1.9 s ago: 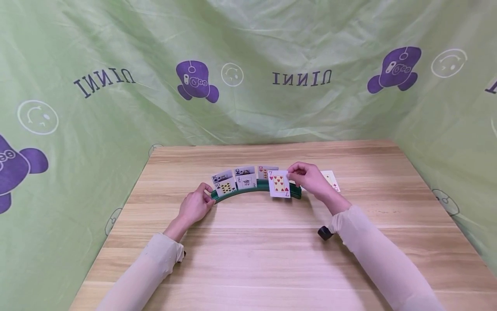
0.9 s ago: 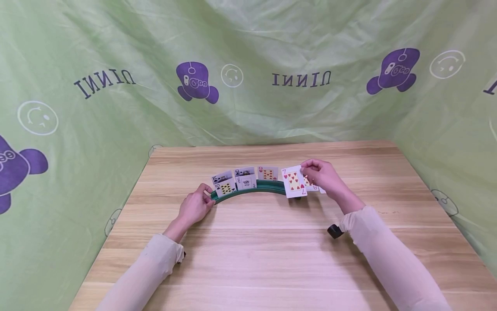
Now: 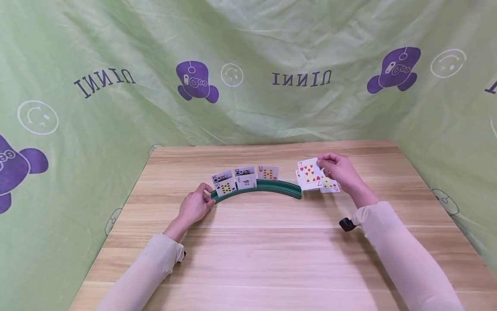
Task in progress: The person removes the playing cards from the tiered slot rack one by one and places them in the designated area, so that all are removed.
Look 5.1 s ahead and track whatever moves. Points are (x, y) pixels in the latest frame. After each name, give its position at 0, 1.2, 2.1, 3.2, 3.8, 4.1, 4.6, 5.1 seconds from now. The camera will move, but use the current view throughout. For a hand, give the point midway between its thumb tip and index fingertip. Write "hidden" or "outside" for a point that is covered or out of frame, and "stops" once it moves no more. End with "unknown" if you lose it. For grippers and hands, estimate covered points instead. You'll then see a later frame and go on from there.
seven of hearts playing card: (311, 173) (328, 173) (339, 175) (346, 178) (347, 179) (350, 183) stops
right hand: (319, 161) (336, 161) (345, 163) (352, 166) (356, 165) (355, 165) (347, 166) (342, 166)

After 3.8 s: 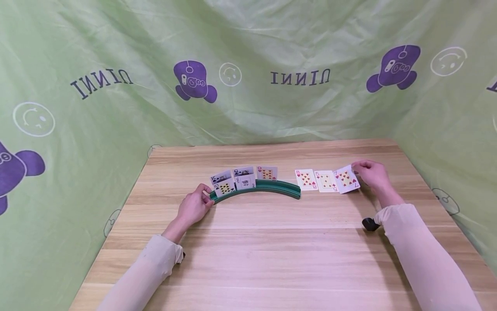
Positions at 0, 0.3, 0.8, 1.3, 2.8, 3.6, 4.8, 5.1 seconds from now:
right hand: (355, 165) (355, 165) (347, 165) (342, 166) (322, 167) (306, 168) (287, 170) (283, 170)

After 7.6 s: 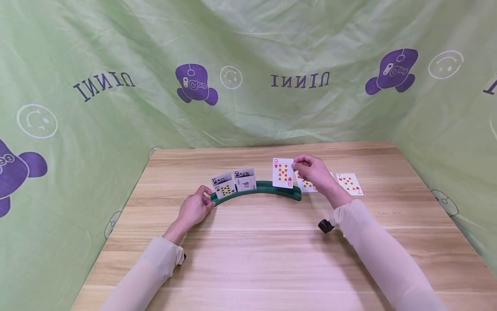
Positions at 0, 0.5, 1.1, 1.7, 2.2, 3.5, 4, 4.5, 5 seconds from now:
ten of hearts playing card: (283, 173) (292, 173) (300, 173) (311, 170) (320, 170) (345, 172) (352, 174) (358, 177) (364, 180)
right hand: (293, 164) (301, 163) (310, 163) (323, 161) (330, 160) (355, 162) (361, 163) (367, 165) (372, 167)

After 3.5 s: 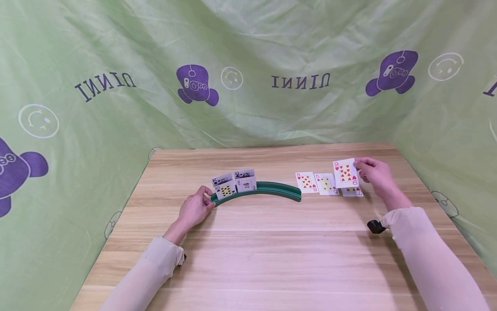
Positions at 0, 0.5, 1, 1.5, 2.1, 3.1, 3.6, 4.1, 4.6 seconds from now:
ten of hearts playing card: (346, 173) (352, 175) (358, 178) (364, 181) (368, 182) (364, 187) stops
right hand: (355, 163) (361, 164) (367, 166) (373, 168) (378, 170) (370, 168) (363, 168) (354, 167) (345, 168)

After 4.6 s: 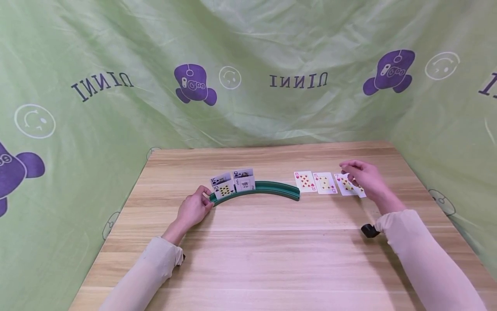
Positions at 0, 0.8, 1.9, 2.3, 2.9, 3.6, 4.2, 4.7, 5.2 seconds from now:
right hand: (343, 167) (328, 169) (305, 172) (296, 174) (287, 175) (276, 177) (266, 179) (261, 179) (257, 180)

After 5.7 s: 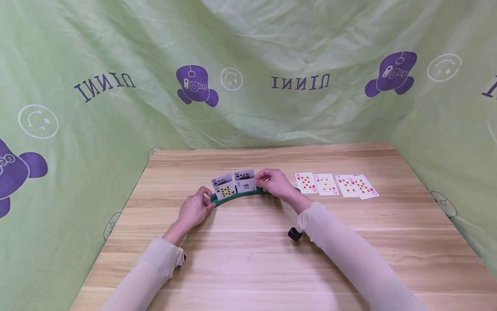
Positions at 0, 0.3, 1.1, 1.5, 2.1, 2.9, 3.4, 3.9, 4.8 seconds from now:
joker playing card: (245, 186) (246, 186) (251, 186) (262, 186) (276, 186) (293, 187) (302, 190) (311, 193) (314, 200)
right hand: (255, 182) (255, 183) (260, 180) (268, 178) (284, 176) (303, 178) (312, 179) (321, 183) (323, 191)

